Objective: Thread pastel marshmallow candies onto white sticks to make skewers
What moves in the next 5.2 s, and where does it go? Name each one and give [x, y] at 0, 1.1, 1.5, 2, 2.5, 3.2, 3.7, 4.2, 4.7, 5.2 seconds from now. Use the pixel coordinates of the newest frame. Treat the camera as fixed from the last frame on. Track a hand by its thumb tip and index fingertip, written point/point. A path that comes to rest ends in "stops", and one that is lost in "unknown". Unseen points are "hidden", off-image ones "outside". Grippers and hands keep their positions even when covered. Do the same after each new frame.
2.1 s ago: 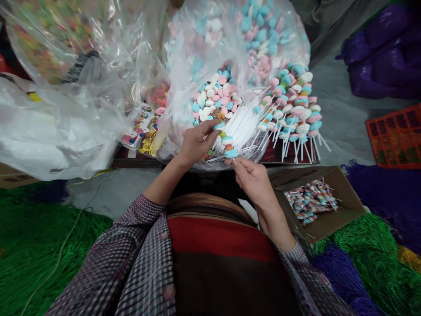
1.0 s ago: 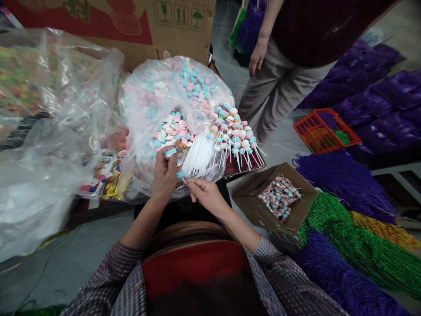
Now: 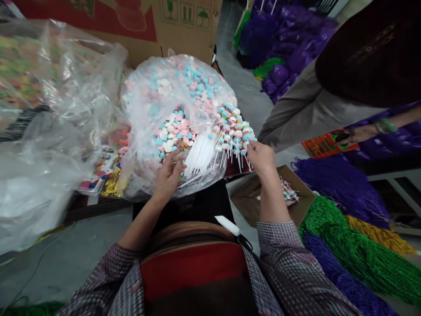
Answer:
white stick: hidden hidden [201, 157] [206, 180] [205, 189] [215, 186] [196, 141] [195, 141] [199, 153] [200, 156]
white marshmallow: hidden hidden hidden hidden hidden hidden [176, 146] [173, 154] [185, 155] [183, 156]
left hand: [182, 162]/[179, 150] [188, 155]/[187, 159] [189, 156]/[188, 162] [194, 161]/[199, 152] [197, 160]/[196, 160] [189, 142]/[191, 143] [172, 148]/[171, 147] [170, 152]/[171, 149] [180, 154]/[183, 152] [180, 155]/[182, 153]
right hand: [250, 144]/[245, 146] [210, 165]/[204, 163] [199, 152]/[196, 148] [199, 165]/[194, 172] [195, 171]/[193, 178] [205, 165]/[200, 167] [194, 145]/[190, 145] [184, 143]/[187, 145] [185, 149]/[185, 154] [183, 156]/[187, 155]

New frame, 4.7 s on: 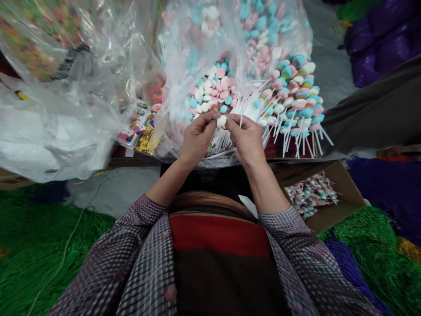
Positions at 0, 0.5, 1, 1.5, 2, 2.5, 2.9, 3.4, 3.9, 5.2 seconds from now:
white stick: [241, 120] [241, 124] [237, 129] [243, 147] [225, 150] [230, 153] [230, 158] [235, 150] [245, 132] [227, 145]
white marshmallow: [221, 121] [218, 122] [219, 129] [213, 127] [215, 128] [216, 130] hidden hidden hidden hidden
pink marshmallow: hidden [224, 125] [221, 128] [214, 124] [214, 123] [216, 127] [221, 133] [231, 139] [246, 138] [228, 146]
left hand: [215, 120]/[219, 117] [215, 120]/[218, 118] [218, 118]/[219, 131] [217, 118]/[215, 124] [216, 118]/[214, 125] [220, 131]/[218, 129] [219, 137]/[222, 125] [224, 140]/[233, 132] [218, 115]/[214, 116] [217, 117]/[213, 117]
right hand: [224, 113]/[222, 119] [221, 121]/[224, 122] [217, 124]/[224, 126] [233, 132]/[225, 127] [220, 147]/[211, 150] [223, 145]/[214, 152] [221, 143]/[213, 151] [227, 140]/[228, 153] [243, 138]/[235, 148] [225, 150]/[219, 156]

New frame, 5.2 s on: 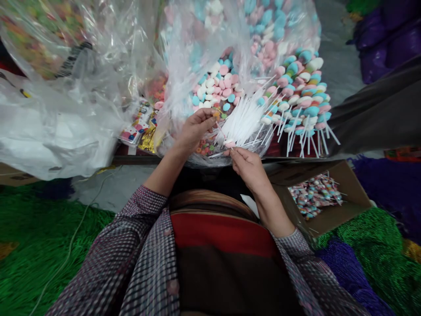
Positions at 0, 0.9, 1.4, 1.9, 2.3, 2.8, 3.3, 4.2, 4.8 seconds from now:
white stick: [229, 143] [223, 139] [226, 142] [233, 148] [237, 117] [239, 114] [241, 111] [236, 137] [233, 152]
pink marshmallow: [230, 145] [224, 141] [227, 144] [232, 143] [235, 112] [238, 109] [240, 107] [234, 133] [231, 147]
orange gummy candy: [216, 114] [216, 116] [217, 121] [230, 136] [232, 104] [236, 101] [241, 97] [232, 125] [228, 140]
blue marshmallow: hidden hidden hidden hidden hidden [211, 112] [225, 118] [223, 121] [218, 117]
left hand: [220, 115]/[216, 115] [216, 115]/[214, 115] [217, 119]/[216, 119] [233, 127]/[231, 138] [213, 116]/[214, 119] [209, 115]/[210, 116] [224, 115]/[217, 117] [224, 120]/[224, 119] [214, 122]/[219, 114]
right hand: [228, 148]/[221, 155] [223, 146]/[217, 153] [224, 148]/[219, 155] [227, 144]/[223, 154] [229, 113]/[232, 127] [227, 107]/[224, 106] [229, 112]/[232, 121] unknown

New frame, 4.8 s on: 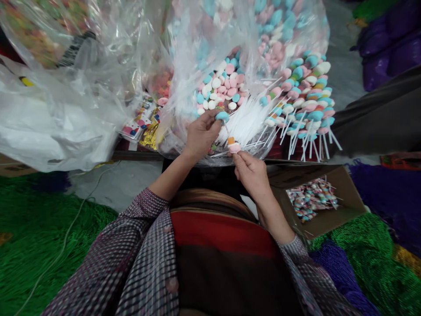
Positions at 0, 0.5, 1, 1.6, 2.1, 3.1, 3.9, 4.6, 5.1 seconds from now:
white stick: [236, 153] [238, 154] [247, 146] [259, 146] [252, 147] [245, 154] [243, 154] [237, 151] [258, 141]
pink marshmallow: [234, 147] [236, 148] [246, 140] [259, 140] [252, 142] [243, 150] [242, 149] [236, 146] [258, 136]
orange gummy candy: [231, 140] [232, 141] [244, 135] [259, 133] [251, 136] [238, 144] [238, 144] [234, 140] [259, 129]
blue marshmallow: [222, 116] [222, 125] [242, 128] [259, 125] [251, 128] [234, 139] [235, 137] [232, 133] [260, 121]
green gummy candy: hidden hidden hidden hidden [224, 114] [226, 118] [227, 118] [229, 125] [261, 113]
left hand: [218, 121]/[223, 113] [219, 128]/[227, 122] [219, 124]/[229, 113] [223, 107]/[224, 110] [224, 117]/[226, 114] [230, 117]/[225, 117] [232, 119]/[226, 122] [231, 118]/[232, 123] [219, 102]/[219, 101]
right hand: [234, 154]/[228, 162] [235, 152]/[227, 160] [240, 142]/[234, 150] [254, 141]/[245, 147] [248, 143]/[238, 150] [241, 155]/[233, 160] [241, 155]/[234, 161] [233, 148]/[226, 157] [249, 141]/[244, 142]

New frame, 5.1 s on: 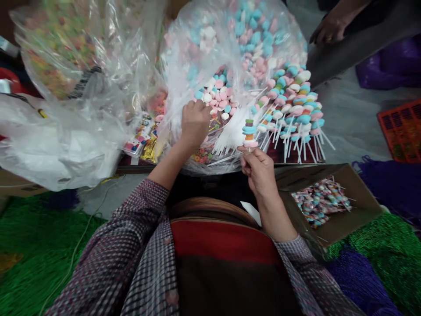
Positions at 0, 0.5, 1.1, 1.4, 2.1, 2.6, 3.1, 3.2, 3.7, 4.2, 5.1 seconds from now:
white stick: [250, 148] [250, 154] [233, 131] [242, 129] [247, 141] [238, 137] [236, 167] [234, 166] [235, 164] [233, 163] [229, 159]
pink marshmallow: [250, 143] [249, 149] [232, 125] [242, 123] [246, 136] [237, 131] [234, 162] [232, 161] [233, 159] [230, 158] [226, 154]
orange gummy candy: [249, 137] [249, 143] [230, 119] [242, 116] [246, 127] [236, 124] [230, 156] [229, 156] [229, 154] [227, 152] [223, 149]
blue marshmallow: [249, 130] [249, 136] [228, 114] [241, 109] [245, 120] [234, 118] [226, 150] [224, 151] [226, 149] [224, 146] [222, 142]
green gummy candy: [249, 122] [248, 128] [226, 106] [242, 100] [245, 110] [232, 109] [222, 144] [221, 145] [222, 143] [221, 140] [221, 136]
white marshmallow: hidden hidden [223, 134] [225, 133] [222, 137] [226, 144] [217, 131] [217, 131] [219, 133] [219, 133] [221, 127]
left hand: [212, 114]/[212, 114] [204, 116]/[205, 118] [224, 133]/[224, 130] [223, 130]/[220, 131] [224, 137]/[224, 130] [230, 144]/[231, 138] [216, 127]/[218, 125] [216, 127]/[219, 125] [218, 130]/[218, 125] [218, 135]/[219, 127] [218, 117]/[221, 122]
right hand: [242, 149]/[238, 150] [241, 152]/[236, 155] [225, 125]/[227, 138] [228, 129]/[229, 133] [236, 136]/[231, 138] [228, 135]/[227, 141] [233, 165]/[226, 171] [232, 167]/[225, 172] [232, 165]/[225, 169] [226, 161]/[221, 169] [226, 157]/[222, 162]

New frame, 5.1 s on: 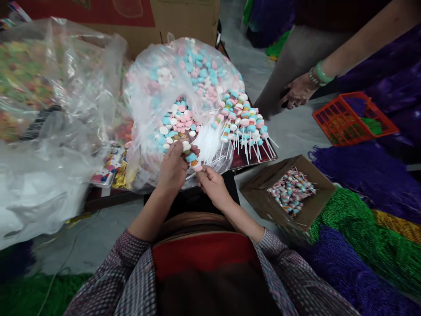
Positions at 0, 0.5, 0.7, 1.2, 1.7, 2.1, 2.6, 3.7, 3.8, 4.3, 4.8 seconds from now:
white stick: [201, 171] [202, 170] [242, 129] [241, 115] hidden hidden hidden hidden hidden hidden hidden
pink marshmallow: [197, 168] [199, 166] [240, 122] [242, 112] hidden hidden hidden hidden hidden hidden hidden
orange gummy candy: [194, 163] [196, 161] [238, 115] [243, 107] hidden hidden hidden hidden hidden hidden hidden
blue marshmallow: [191, 158] [193, 155] [235, 110] [244, 103] stops
green gummy candy: [188, 153] [190, 150] [234, 103] [246, 98] stops
white marshmallow: [185, 146] [188, 144] [232, 95] [247, 93] stops
white stick: hidden hidden hidden hidden hidden hidden [206, 141] [226, 174] [223, 171] [196, 124] [199, 130]
right hand: [197, 170]/[195, 175] [201, 166]/[198, 175] [237, 132]/[233, 142] [240, 117]/[240, 130] [220, 158]/[215, 157] [208, 165]/[201, 165] [202, 137]/[200, 136] [222, 148]/[217, 147] [217, 146]/[212, 147] [193, 130]/[192, 131] [188, 130]/[189, 137]

